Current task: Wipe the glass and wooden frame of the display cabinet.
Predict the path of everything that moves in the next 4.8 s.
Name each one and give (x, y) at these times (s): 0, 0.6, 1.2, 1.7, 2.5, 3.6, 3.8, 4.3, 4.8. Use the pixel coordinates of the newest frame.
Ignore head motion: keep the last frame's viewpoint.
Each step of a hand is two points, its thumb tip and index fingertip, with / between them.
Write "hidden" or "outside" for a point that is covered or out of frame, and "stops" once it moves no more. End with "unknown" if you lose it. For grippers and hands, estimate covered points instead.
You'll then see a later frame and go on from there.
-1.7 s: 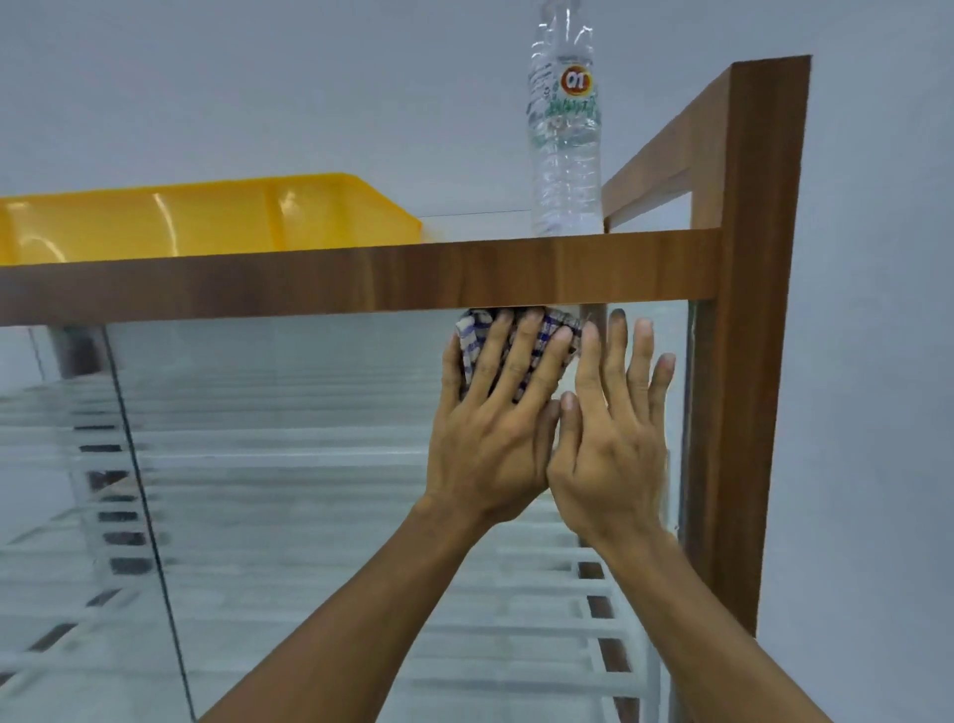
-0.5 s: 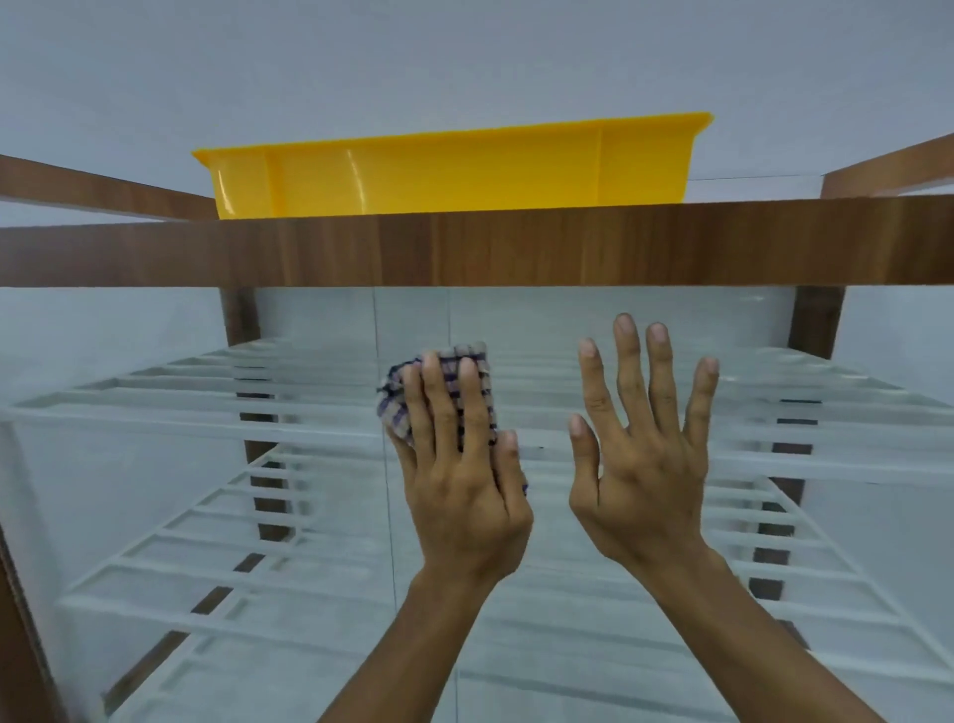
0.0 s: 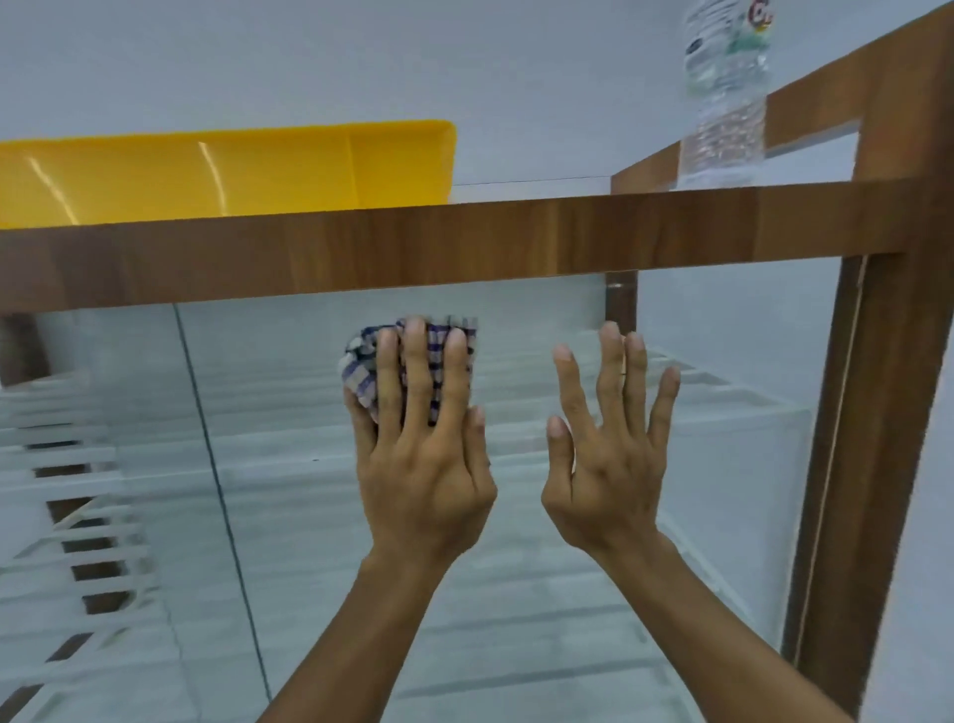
blue and white checkered cloth: (408, 367) (736, 372) (783, 395) (570, 363) (136, 425) (599, 389) (711, 370) (799, 397) (792, 428)
left hand: (462, 399)/(440, 332) (743, 419)/(777, 350) (793, 445)/(831, 380) (612, 405)/(606, 342) (199, 446)/(153, 386) (644, 427)/(634, 359) (755, 416)/(751, 346) (830, 462)/(856, 387) (822, 482)/(857, 416)
right hand: (559, 403)/(571, 338) (858, 387)/(896, 317) (878, 406)/(897, 343) (649, 391)/(659, 328) (311, 445)/(332, 358) (687, 406)/(692, 340) (778, 403)/(801, 333) (869, 420)/(903, 355) (846, 449)/(896, 390)

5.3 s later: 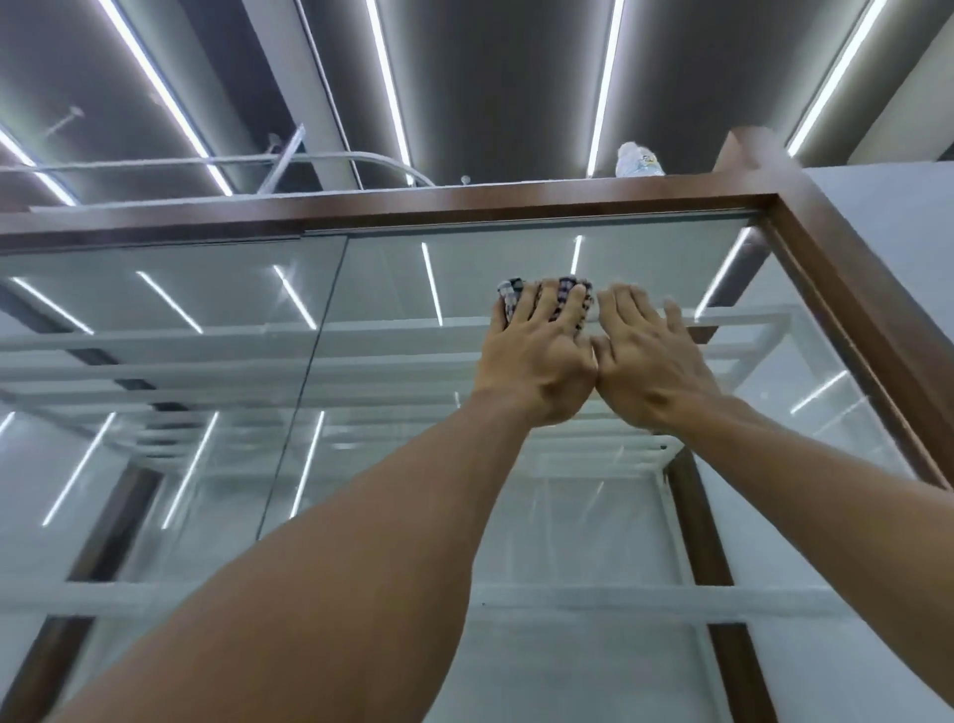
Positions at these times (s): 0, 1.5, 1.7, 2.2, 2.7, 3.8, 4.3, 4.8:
blue and white checkered cloth: (543, 300) (511, 341) (549, 322) (790, 312) (797, 385) (256, 413) (485, 382) (793, 364)
left hand: (583, 325)/(577, 274) (550, 368)/(541, 309) (593, 344)/(574, 290) (852, 344)/(828, 290) (850, 436)/(842, 364) (303, 440)/(290, 374) (524, 412)/(512, 347) (842, 405)/(818, 340)
right hand: (591, 332)/(610, 284) (595, 364)/(594, 313) (669, 364)/(662, 311) (903, 367)/(903, 301) (878, 395)/(888, 325) (396, 417)/(409, 355) (584, 410)/(588, 351) (871, 425)/(866, 354)

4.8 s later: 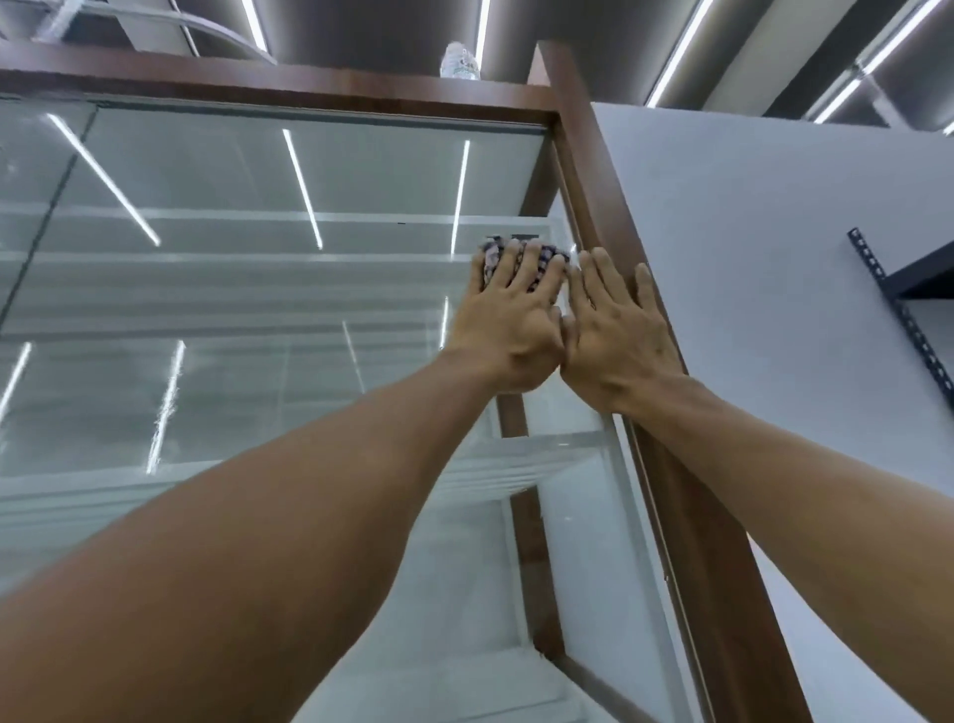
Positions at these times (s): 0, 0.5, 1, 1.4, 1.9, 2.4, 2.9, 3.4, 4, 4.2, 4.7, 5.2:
blue and white checkered cloth: (523, 262) (561, 323) (366, 308) (101, 302) (34, 352) (334, 336) (534, 309) (552, 372) (266, 359) (93, 366) outside (182, 377)
left hand: (550, 297)/(547, 243) (600, 380)/(605, 312) (399, 342)/(403, 283) (142, 340)/(145, 272) (82, 388)/(83, 311) (369, 372)/(364, 303) (566, 354)/(570, 294) (595, 426)/(594, 358) (307, 397)/(309, 329) (141, 403)/(144, 330) outside (227, 420)/(217, 342)
right hand: (561, 310)/(577, 256) (609, 340)/(617, 279) (406, 341)/(433, 280) (160, 347)/(204, 278) (131, 358)/(173, 284) (392, 369)/(403, 302) (610, 373)/(618, 304) (611, 393)/(623, 331) (316, 397)/(345, 318) (144, 404)/(189, 320) outside/(43, 366) (290, 429)/(310, 354)

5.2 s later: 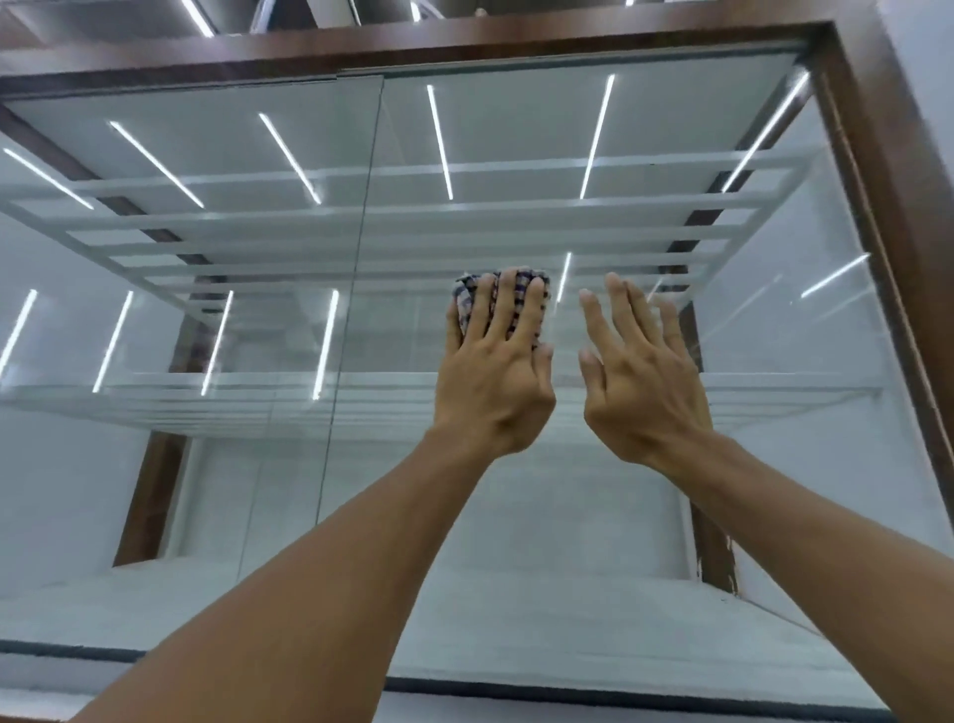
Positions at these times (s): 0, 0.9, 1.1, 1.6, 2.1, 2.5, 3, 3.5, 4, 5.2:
blue and white checkered cloth: (501, 303) (854, 297) (888, 363) (680, 373) (407, 352) (391, 422) (635, 362) (887, 370) (806, 454) (301, 346)
left hand: (536, 339)/(525, 275) (902, 346)/(897, 277) (946, 431)/(940, 350) (721, 425)/(717, 354) (438, 388)/(433, 325) (418, 467)/(412, 393) (682, 406)/(668, 337) (950, 430)/(922, 353) (864, 526)/(852, 444) (342, 370)/(324, 312)
right hand: (591, 348)/(594, 287) outside/(953, 307) outside (743, 405)/(754, 337) (469, 394)/(482, 327) (493, 413)/(490, 349) (696, 403)/(709, 335) outside (883, 484)/(892, 410) (405, 438)/(417, 370)

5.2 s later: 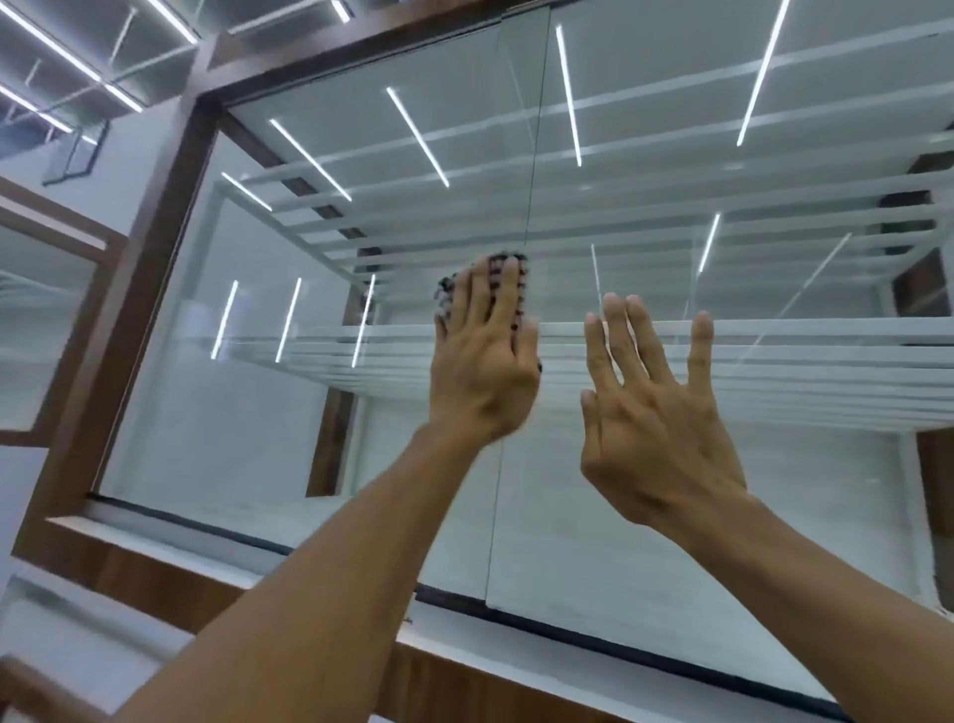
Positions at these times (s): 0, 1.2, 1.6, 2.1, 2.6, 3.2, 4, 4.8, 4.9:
blue and white checkered cloth: (483, 294) outside outside outside outside outside (676, 572) (466, 313) (477, 254)
left hand: (524, 318)/(503, 260) outside outside outside outside outside (688, 664)/(735, 591) (500, 345)/(481, 288) (507, 284)/(490, 229)
right hand: (592, 391)/(604, 318) outside outside outside outside outside (739, 643)/(779, 535) (520, 332)/(525, 272) (529, 276)/(533, 224)

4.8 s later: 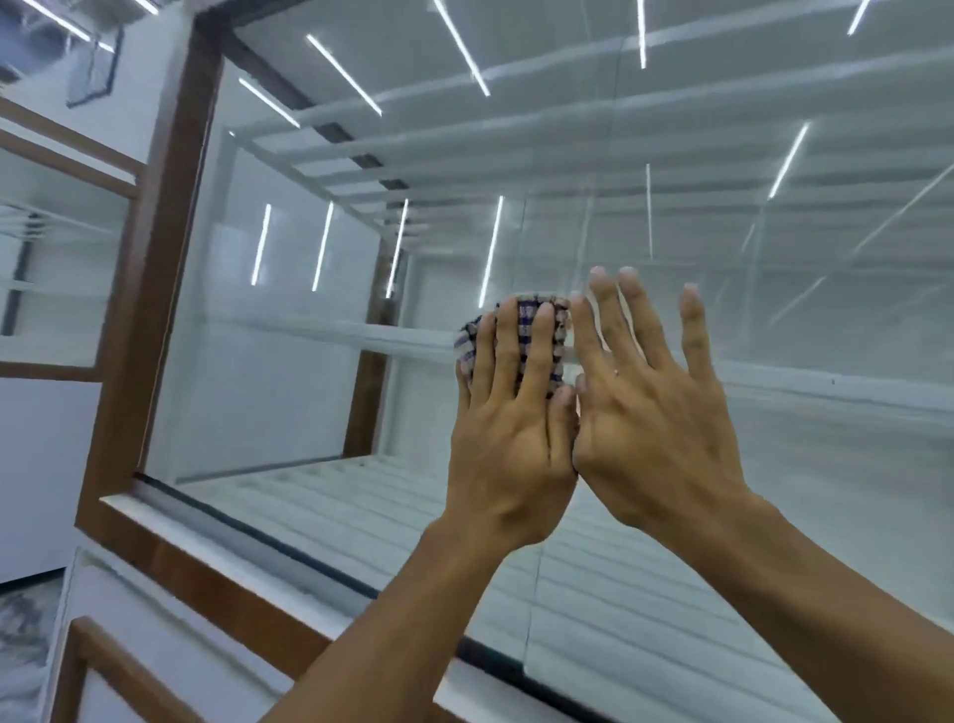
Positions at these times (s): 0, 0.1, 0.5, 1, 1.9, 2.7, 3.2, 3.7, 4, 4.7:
blue and white checkered cloth: (514, 343) (530, 266) (734, 71) outside outside hidden outside outside outside outside
left hand: (554, 386)/(533, 311) (567, 308)/(548, 231) (794, 119)/(776, 33) outside unknown
right hand: (581, 375)/(590, 292) (596, 302)/(605, 226) (854, 102)/(856, 22) outside outside outside unknown

